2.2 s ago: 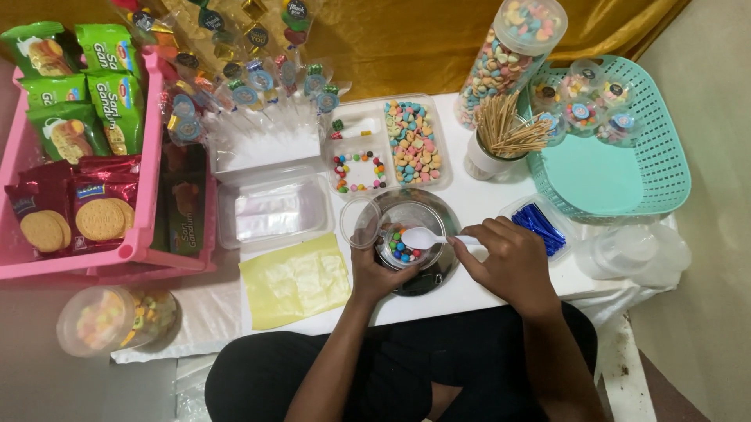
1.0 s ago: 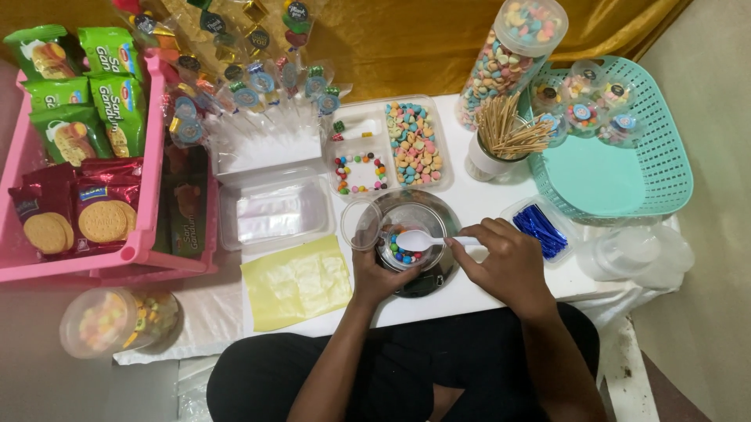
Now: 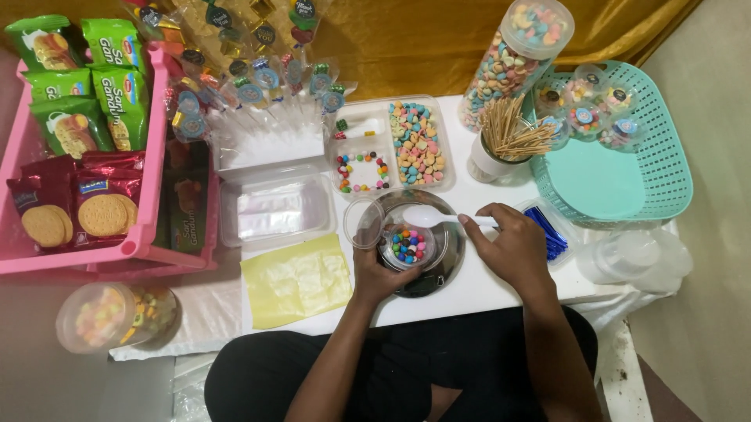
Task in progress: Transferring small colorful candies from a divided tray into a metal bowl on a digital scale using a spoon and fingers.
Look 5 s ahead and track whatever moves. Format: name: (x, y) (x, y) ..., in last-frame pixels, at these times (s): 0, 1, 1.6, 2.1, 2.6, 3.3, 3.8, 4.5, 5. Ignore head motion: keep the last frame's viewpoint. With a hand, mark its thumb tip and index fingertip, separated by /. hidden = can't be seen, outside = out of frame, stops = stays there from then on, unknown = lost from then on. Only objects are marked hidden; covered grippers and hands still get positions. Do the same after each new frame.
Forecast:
white plastic spoon: (446, 218) (394, 159) (399, 163) (438, 212) (431, 239) (452, 242) (433, 245) (392, 170) (382, 174)
right hand: (464, 218)/(479, 219) (396, 150)/(405, 143) (409, 154)/(417, 154) (454, 203)/(463, 206) (446, 232)/(477, 249) (464, 241)/(493, 255) (440, 246)/(465, 254) (401, 157)/(417, 156) (389, 162)/(399, 158)

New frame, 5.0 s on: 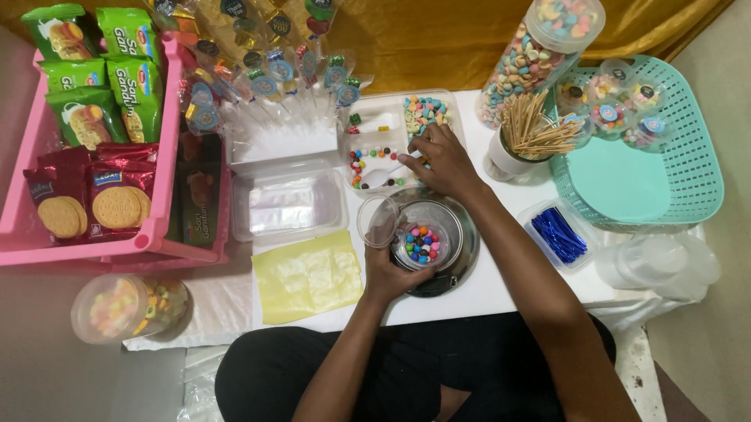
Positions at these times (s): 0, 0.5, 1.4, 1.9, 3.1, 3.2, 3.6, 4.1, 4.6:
white plastic spoon: (394, 170) (395, 165) (452, 229) (453, 223) (402, 158) (400, 158) (399, 161) (429, 169) (440, 178)
left hand: (436, 262)/(400, 220) (435, 263)/(401, 220) (436, 262)/(398, 219) (436, 264)/(401, 222) (435, 263)/(399, 221) (437, 263)/(399, 220) (435, 263)/(399, 221) (428, 266)/(395, 221) (430, 269)/(384, 211)
right hand: (402, 158)/(413, 154) (404, 152)/(414, 153) (468, 214)/(478, 211) (472, 213)/(483, 214) (409, 144)/(419, 141) (408, 145)/(418, 141) (411, 145)/(419, 142) (443, 160)/(449, 158) (454, 167)/(462, 173)

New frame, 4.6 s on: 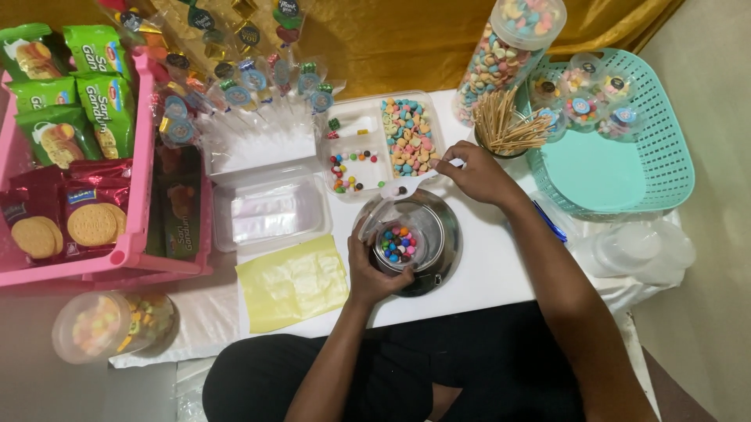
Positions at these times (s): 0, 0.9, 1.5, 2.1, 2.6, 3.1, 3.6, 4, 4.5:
white plastic spoon: (421, 178) (428, 221) (431, 239) (429, 226) (439, 209) (389, 176) (377, 170) (381, 165) (395, 172)
left hand: (415, 268)/(367, 214) (410, 269)/(379, 229) (409, 269)/(364, 216) (413, 269)/(376, 222) (411, 269)/(376, 228) (412, 266)/(380, 233) stops
right hand: (434, 167)/(443, 172) (442, 207)/(452, 208) (443, 224)/(458, 222) (445, 219)/(461, 218) (451, 205)/(467, 212) (401, 182)/(416, 186) (390, 173)/(407, 183) (396, 167)/(403, 172) (415, 173)/(423, 178)

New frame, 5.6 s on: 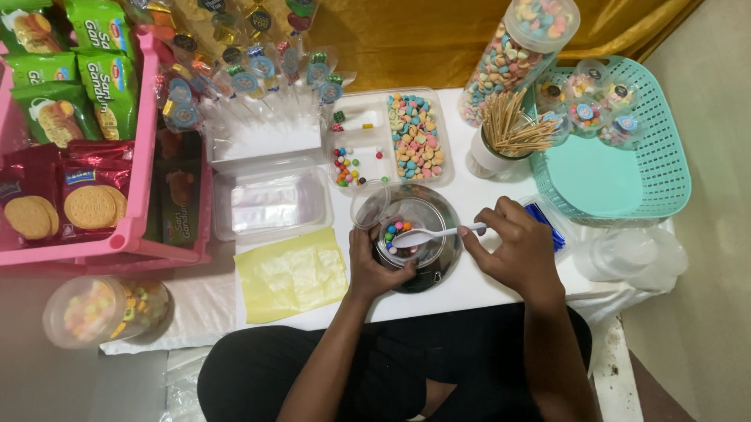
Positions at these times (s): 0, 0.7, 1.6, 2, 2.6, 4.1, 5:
white plastic spoon: (437, 234) (438, 232) (452, 233) (443, 230) (381, 159) stops
right hand: (461, 228)/(479, 234) (461, 226)/(480, 234) (478, 227)/(499, 238) (468, 224)/(486, 234) (393, 152)/(405, 142) (391, 155)/(405, 154) (389, 152)/(402, 152)

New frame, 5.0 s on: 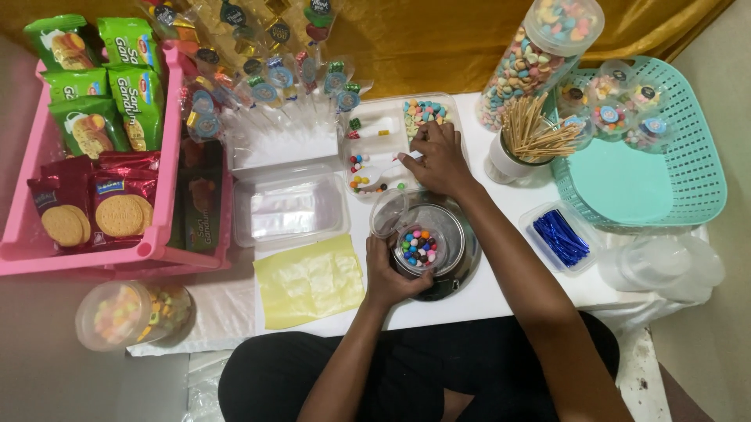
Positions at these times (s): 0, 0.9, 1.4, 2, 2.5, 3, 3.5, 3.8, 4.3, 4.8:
white plastic spoon: (391, 163) (429, 195) (446, 204) (453, 232) (453, 243) (423, 174) (389, 170) (390, 169) (393, 165) (459, 183)
left hand: (433, 270)/(399, 228) (431, 270)/(397, 237) (430, 273)/(388, 228) (427, 274)/(385, 222) (428, 272)/(389, 227) (431, 273)/(397, 230) stops
right hand: (403, 158)/(415, 158) (449, 186)/(465, 191) (468, 198)/(480, 210) (472, 228)/(487, 227) (473, 238)/(481, 239) (439, 175)/(446, 175) (404, 164)/(409, 165) (404, 166)/(409, 167) (408, 163)/(410, 161) (482, 182)/(477, 188)

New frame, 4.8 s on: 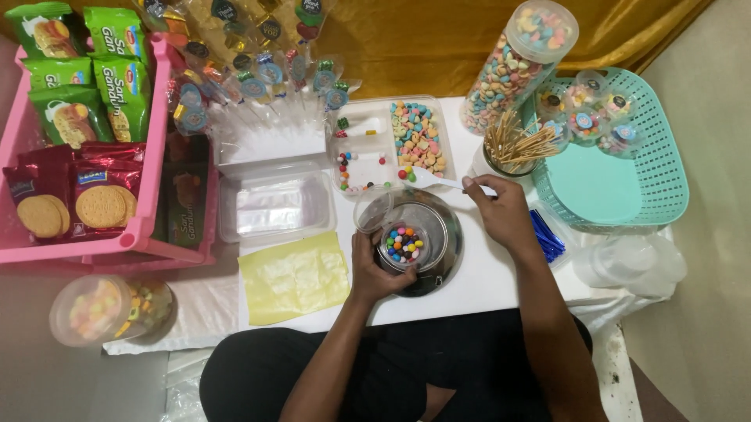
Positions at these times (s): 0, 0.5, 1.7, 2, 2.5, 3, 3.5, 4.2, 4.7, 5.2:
white plastic spoon: (446, 182) (431, 235) (441, 230) (428, 183) (380, 156) (378, 162) (376, 164) (440, 199) (433, 231) (442, 235)
right hand: (468, 180)/(463, 186) (454, 238)/(456, 234) (468, 233)/(469, 232) (446, 185)/(452, 187) (399, 155)/(402, 154) (395, 159)/(399, 159) (390, 158)/(395, 162) (463, 197)/(460, 203) (456, 235)/(459, 234) (464, 239)/(468, 240)

